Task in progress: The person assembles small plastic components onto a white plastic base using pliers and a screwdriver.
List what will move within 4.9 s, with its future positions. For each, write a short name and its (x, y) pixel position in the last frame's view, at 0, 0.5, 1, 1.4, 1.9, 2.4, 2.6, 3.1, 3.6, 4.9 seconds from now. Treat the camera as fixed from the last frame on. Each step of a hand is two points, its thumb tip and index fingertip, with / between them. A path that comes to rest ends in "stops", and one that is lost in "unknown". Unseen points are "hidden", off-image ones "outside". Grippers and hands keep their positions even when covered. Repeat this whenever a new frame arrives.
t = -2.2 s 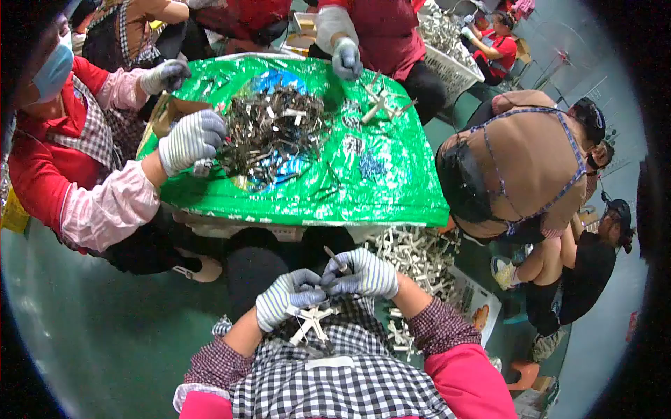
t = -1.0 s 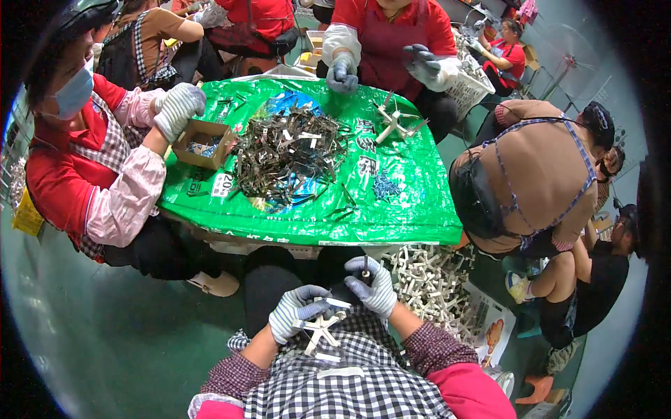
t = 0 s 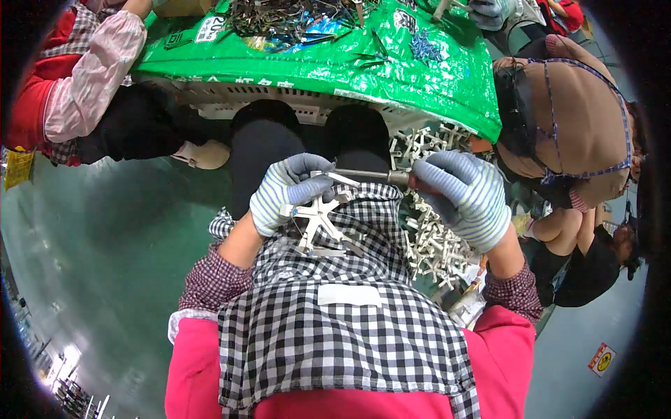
white star-shaped plastic base: (318, 214) (322, 212) (322, 230) (324, 217) (323, 225) (325, 219) (322, 222) (323, 217) (321, 224) (322, 226)
red-handled screwdriver: (398, 178) (406, 175) (401, 200) (399, 188) (395, 197) (402, 186) (396, 192) (393, 190) (390, 196) (397, 191)
thin metal strip: (342, 179) (352, 177) (352, 200) (352, 187) (350, 196) hidden hidden hidden hidden hidden
left hand: (325, 182)/(329, 168) (335, 183)/(338, 172) (336, 203)/(341, 193) (335, 190)/(340, 181) (336, 196)/(341, 188) (335, 193)/(336, 179) (333, 196)/(335, 186) (336, 189)/(338, 181) (336, 193)/(337, 186) (329, 197)/(335, 187)
right hand: (429, 192)/(421, 167) (440, 188)/(422, 166) (435, 218)/(408, 186) (431, 203)/(417, 174) (423, 214)/(414, 181) (422, 201)/(408, 173) (417, 208)/(412, 174) (412, 208)/(402, 186) (404, 214)/(400, 196) (408, 212)/(406, 180)

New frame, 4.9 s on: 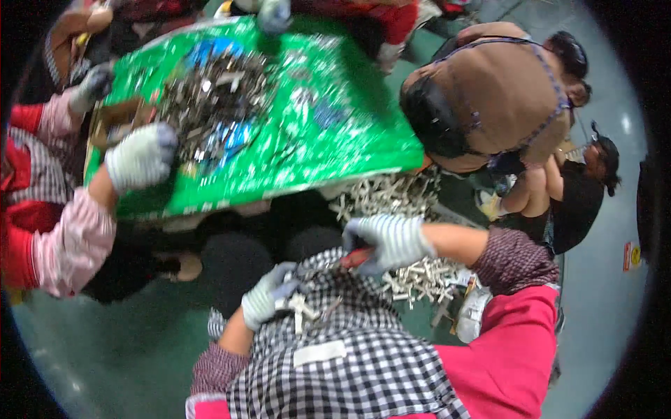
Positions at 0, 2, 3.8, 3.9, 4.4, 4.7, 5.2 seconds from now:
white star-shaped plastic base: (299, 307) (295, 297) (311, 291) (311, 287) (322, 277) (315, 285) (301, 300)
red-handled screwdriver: (346, 261) (338, 246) (375, 255) (376, 255) (356, 246) (344, 240) (322, 230)
left hand: (295, 283)/(298, 270) (302, 278)/(300, 263) (292, 269)/(287, 239) (302, 266)/(295, 235) (317, 262)/(308, 243) (296, 279)/(288, 261) (302, 287)/(299, 275)
right hand: (361, 274)/(351, 248) (351, 254)/(336, 239) (338, 233)/(332, 225) (344, 235)/(338, 225) (319, 248)/(315, 245) (305, 252)/(303, 245) (308, 246)/(311, 243)

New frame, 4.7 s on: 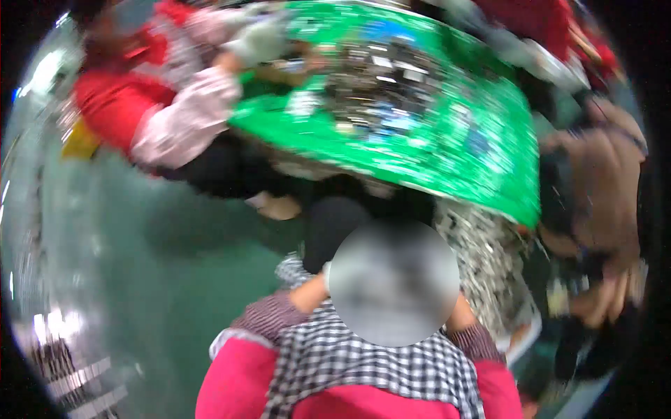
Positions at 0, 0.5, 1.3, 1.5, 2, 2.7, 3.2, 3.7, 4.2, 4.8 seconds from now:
white star-shaped plastic base: (401, 285) (385, 290) (388, 280) (388, 279) (389, 271) (393, 284) (392, 282) (394, 280) (399, 285) (382, 282)
red-handled screwdriver: (449, 261) (439, 243) (468, 148) (471, 145) (491, 170) (449, 243) (449, 243) (447, 244) (448, 240) (423, 245)
thin metal strip: hidden hidden hidden hidden (468, 198) (432, 280) (425, 277) (423, 276) (433, 276) (412, 275)
left hand: (392, 271)/(392, 254) (394, 280)/(395, 269) (397, 266)/(399, 264) (397, 265)/(399, 262) (395, 257)/(402, 248) (411, 272)/(412, 260) (409, 262)/(410, 257) (409, 261)/(409, 259) (398, 290)/(415, 262) (400, 262)/(403, 255)
right hand: (412, 253)/(412, 247) (421, 250)/(424, 248) (461, 155)/(470, 160) (465, 154)/(474, 156) (470, 177)/(469, 172) (426, 264)/(425, 254) (425, 261)/(424, 251) (424, 260)/(423, 252) (427, 258)/(425, 250) (407, 261)/(406, 250)

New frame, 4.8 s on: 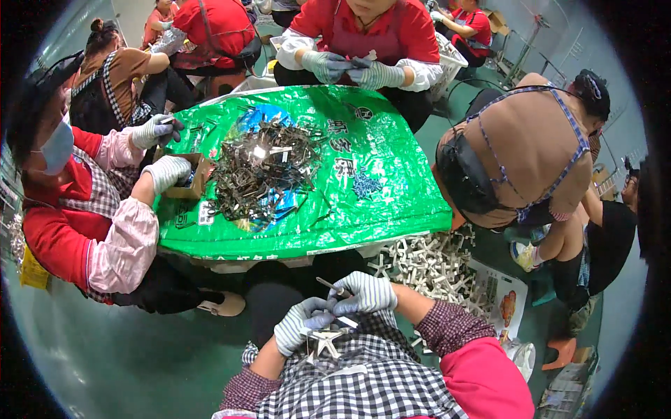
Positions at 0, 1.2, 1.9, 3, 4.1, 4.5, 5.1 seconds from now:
red-handled screwdriver: (344, 293) (344, 297) (344, 297) (377, 294) (360, 313) (366, 310) (367, 312)
thin metal strip: (347, 322) (345, 328) (335, 330) (327, 322) (340, 326) stops
left hand: (330, 316)/(332, 308) (335, 321)/(337, 315) (323, 320)/(327, 312) (315, 314)/(319, 307) (327, 323)/(331, 315) stops
right hand: (335, 313)/(331, 304) (336, 317)/(325, 299) (331, 315)/(326, 299) (396, 297)/(377, 277) (389, 312)/(369, 305) (393, 316)/(376, 302) (395, 313)/(377, 305)

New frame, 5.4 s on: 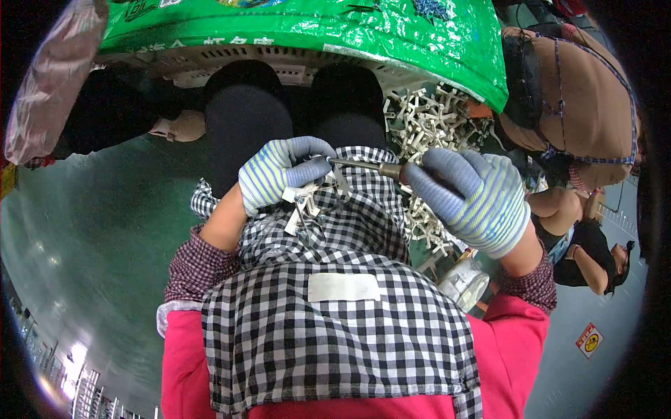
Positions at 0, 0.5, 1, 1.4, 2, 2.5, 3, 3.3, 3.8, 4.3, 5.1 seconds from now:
red-handled screwdriver: (394, 171) (397, 172) (399, 174) (401, 173) (400, 173) (393, 179) (388, 183) (388, 181) (396, 180) stops
thin metal strip: (341, 181) (340, 184) (341, 177) (341, 174) (343, 175) (337, 184) (330, 192) (329, 190) (342, 150) (343, 158) (344, 171)
left hand: (328, 167)/(332, 161) (329, 167)/(332, 161) (328, 169)/(332, 161) (326, 174)/(330, 160) (322, 179)/(327, 157) (321, 179)/(327, 157) (321, 175)/(327, 158) (323, 175)/(328, 156) (323, 170)/(330, 152) unknown
right hand: (440, 190)/(419, 173) (441, 190)/(420, 165) (435, 197)/(424, 165) (434, 198)/(425, 165) (423, 193)/(418, 163) (413, 193)/(403, 176) (408, 195)/(396, 177) (409, 196)/(399, 177) (433, 205)/(423, 170) (426, 206)/(421, 176) (428, 205)/(431, 162)

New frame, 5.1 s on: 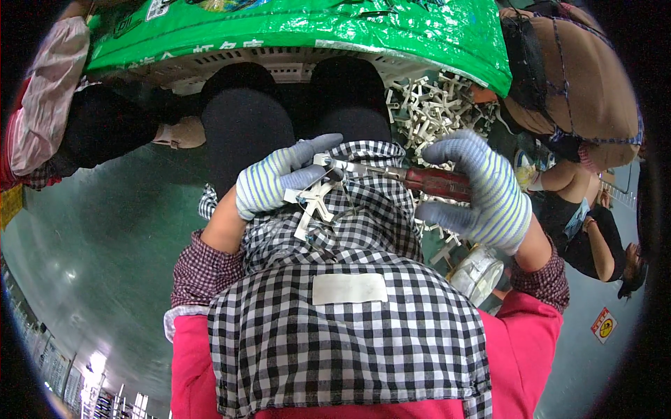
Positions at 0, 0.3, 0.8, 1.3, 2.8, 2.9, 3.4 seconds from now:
red-handled screwdriver: (403, 176) (401, 166) (402, 173) (401, 163) (382, 162) (381, 164) (391, 167)
thin metal strip: (348, 168) (350, 161) (319, 178) (345, 146) stops
left hand: (326, 171)/(336, 139) (327, 170)/(336, 140) (328, 170)/(337, 141) (327, 167)/(335, 153) (330, 177)/(335, 148) (329, 185)/(334, 148) (330, 175)/(335, 150)
right hand: (435, 198)/(435, 153) (441, 191)/(440, 140) (436, 187)/(424, 163) (436, 181)/(425, 154) (420, 182)/(394, 155) (419, 179)/(389, 155) (406, 180)/(385, 162)

